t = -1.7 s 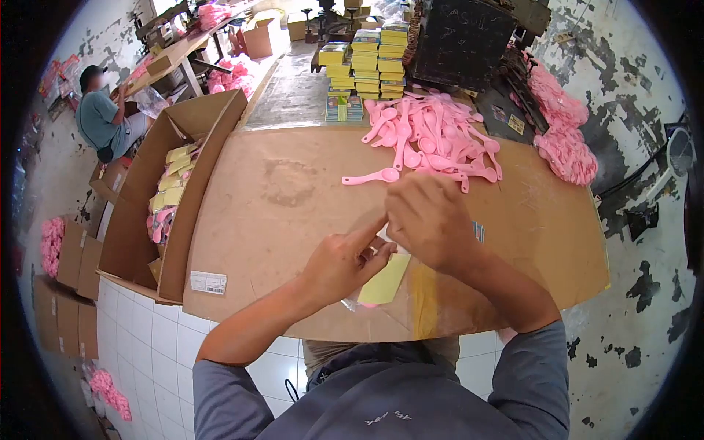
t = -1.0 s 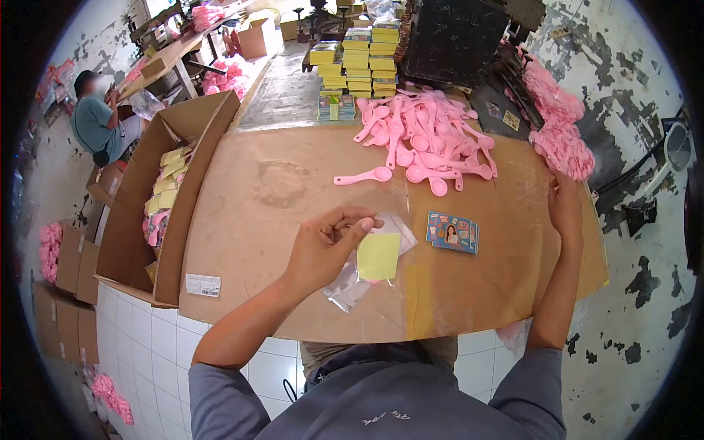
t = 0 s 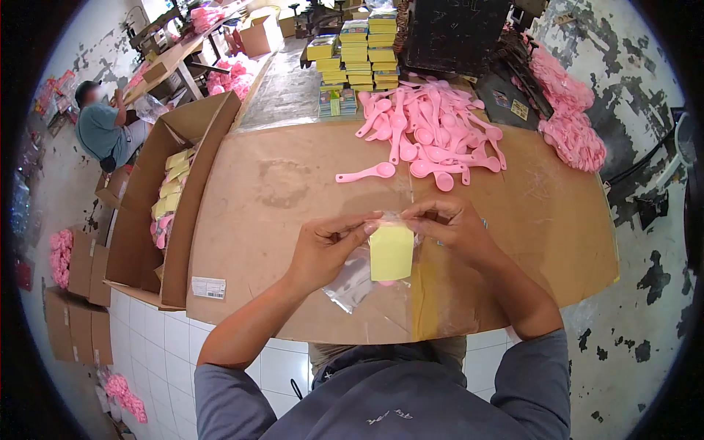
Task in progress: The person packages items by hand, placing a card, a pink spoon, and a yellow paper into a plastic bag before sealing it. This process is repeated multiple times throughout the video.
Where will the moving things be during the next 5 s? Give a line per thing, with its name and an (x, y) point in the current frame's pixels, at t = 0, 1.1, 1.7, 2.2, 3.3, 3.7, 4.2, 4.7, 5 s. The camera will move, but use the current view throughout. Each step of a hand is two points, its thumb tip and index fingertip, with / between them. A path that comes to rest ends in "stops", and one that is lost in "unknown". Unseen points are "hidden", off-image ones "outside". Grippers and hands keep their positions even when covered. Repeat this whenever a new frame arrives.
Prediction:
clear bag packed with yellow card and pink spoon: (391, 251) (392, 249) (182, 133) hidden hidden hidden hidden hidden hidden
clear plastic bag: hidden hidden (366, 258) (372, 260) (357, 271) (359, 268) (353, 232) (360, 246) (360, 256)
blue picture card with yellow back: (458, 230) (458, 230) (458, 230) (457, 219) (419, 216) (390, 234) (350, 234) (361, 242) (357, 260)
pink plastic spoon: (366, 173) (366, 173) (366, 173) (366, 173) (366, 173) (366, 173) (360, 176) (388, 185) (379, 200)
left hand: (370, 228)/(378, 216) (366, 227)/(378, 215) (216, 162)/(228, 142) (372, 238)/(365, 229) (374, 235)/(368, 199) (377, 242)/(371, 199) (357, 215)/(347, 185) (368, 225)/(363, 194) (367, 221)/(367, 197)
right hand: (412, 225)/(402, 218) (412, 243)/(402, 219) (465, 207)/(463, 184) (469, 215)/(467, 205) (438, 209)/(432, 196) (407, 215)/(400, 198) (372, 181)/(362, 172) (386, 181)/(382, 136) (385, 190)/(384, 154)

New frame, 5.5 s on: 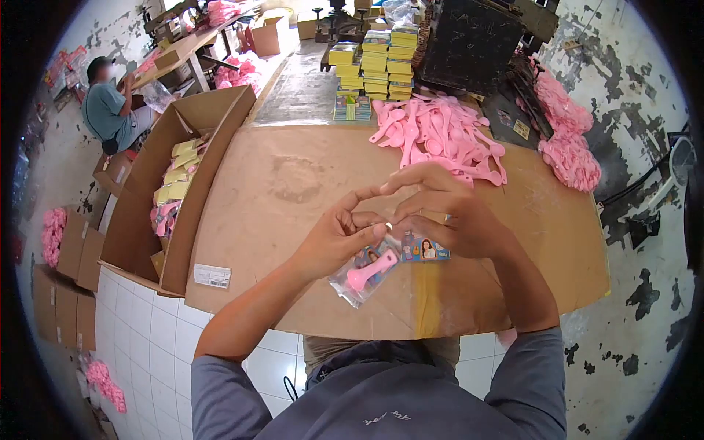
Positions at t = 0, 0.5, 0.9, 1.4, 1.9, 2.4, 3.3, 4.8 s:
clear plastic bag: (372, 264) (400, 237) (390, 257) (391, 240) (393, 232) (398, 248) (403, 251) hidden
blue picture card with yellow back: (368, 266) (404, 245) (390, 263) (389, 252) (394, 240) (399, 248) (405, 252) hidden
pink plastic spoon: (372, 269) (394, 229) hidden hidden hidden (393, 276) (397, 283) hidden
left hand: (384, 225)/(386, 191) (393, 238)/(398, 203) (386, 235)/(386, 202) (385, 228)/(387, 200) (382, 217)/(388, 213) (384, 222)/(389, 213) (386, 229)/(391, 223) (376, 232)/(373, 217)
right hand: (411, 228)/(398, 219) (419, 213)/(413, 203) (400, 217)/(399, 197) (484, 186)/(486, 188) (544, 187)/(545, 163) (413, 231)/(403, 216) (422, 231)/(417, 226) (443, 244)/(443, 232)

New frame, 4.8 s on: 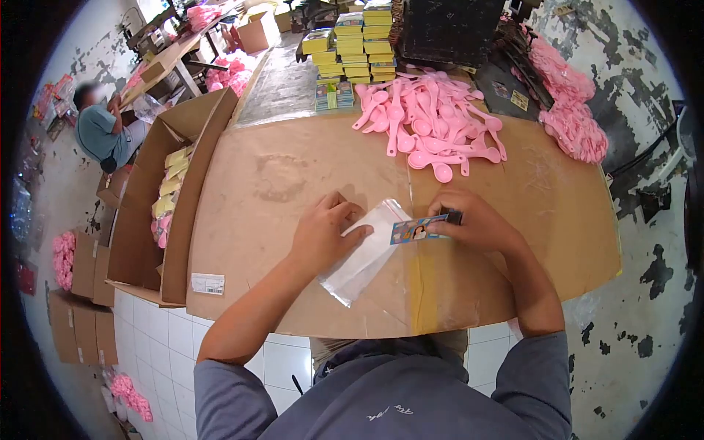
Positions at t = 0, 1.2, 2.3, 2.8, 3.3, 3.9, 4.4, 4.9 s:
blue picture card with yellow back: (420, 229) (395, 246) (401, 237) (368, 257) (363, 246) (362, 269) (362, 279) (399, 254)
clear plastic bag: (363, 253) (348, 240) (366, 258) (368, 255) (367, 242) (366, 258) (371, 262) (393, 240)
pink plastic spoon: hidden hidden hidden hidden (420, 186) (393, 237) (370, 264) (388, 240)
left hand: (363, 226)/(358, 211) (337, 194)/(340, 185) (381, 249)/(372, 191) (377, 238)/(374, 200) (369, 228)/(368, 197) (376, 240)/(381, 211) (373, 244)/(386, 220) (383, 263)/(390, 217)
right hand: (436, 235)/(435, 221) (411, 249)/(404, 236) (414, 233)/(410, 209) (453, 164)/(447, 150) (439, 190)/(425, 181) (399, 220)/(384, 205) (406, 221)/(380, 202) (416, 224)/(407, 210)

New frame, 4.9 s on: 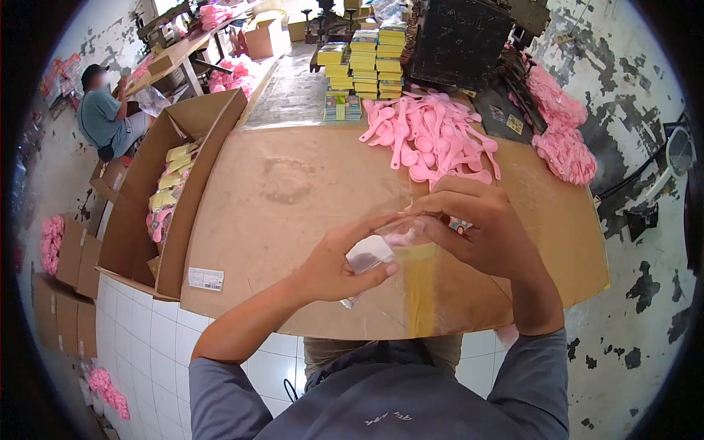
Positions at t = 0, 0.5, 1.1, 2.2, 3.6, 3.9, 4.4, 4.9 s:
blue picture card with yellow back: (411, 249) (392, 276) (390, 261) (398, 244) (395, 241) (360, 198) hidden hidden
clear plastic bag: (405, 238) (392, 268) (390, 245) (399, 242) (395, 240) (360, 197) hidden hidden
pink plastic spoon: (400, 238) hidden hidden hidden hidden (368, 233) hidden hidden
blue picture card with yellow back: (460, 230) (460, 230) (460, 230) (460, 230) (460, 230) (460, 230) (459, 228) (452, 217)
left hand: (392, 261)/(401, 218) (383, 245)/(386, 214) (378, 232)/(383, 205) (377, 226)/(385, 218) (372, 216)/(378, 204) (337, 207)/(339, 191) (366, 233)/(363, 219) (372, 224)/(368, 204)
right hand: (427, 223)/(421, 210) (406, 223)/(401, 207) (533, 194)/(531, 189) (416, 221)/(406, 213) (413, 248)/(401, 222) (436, 217)/(427, 194) (464, 229)/(460, 213) (453, 213)/(450, 203)

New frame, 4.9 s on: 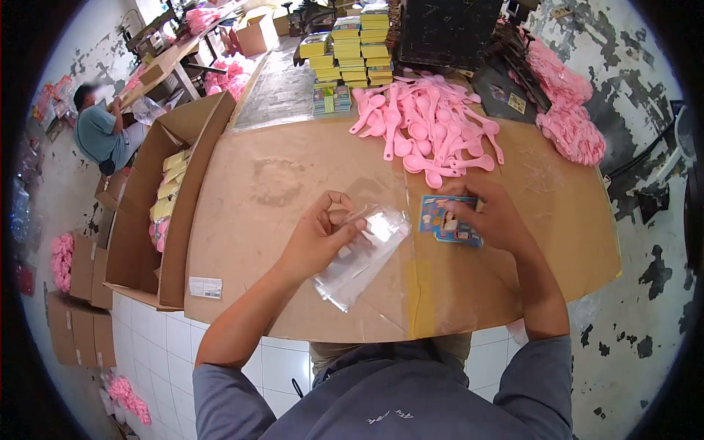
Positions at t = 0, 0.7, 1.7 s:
clear plastic bag: (359, 247) (357, 267) (364, 248)
blue picture card with yellow back: (447, 213) (395, 237) (363, 248)
left hand: (361, 225)/(357, 203) (373, 252)/(373, 206) (372, 235)/(372, 204)
right hand: (449, 208)/(446, 196) (398, 229)/(387, 211) (475, 169)/(469, 156)

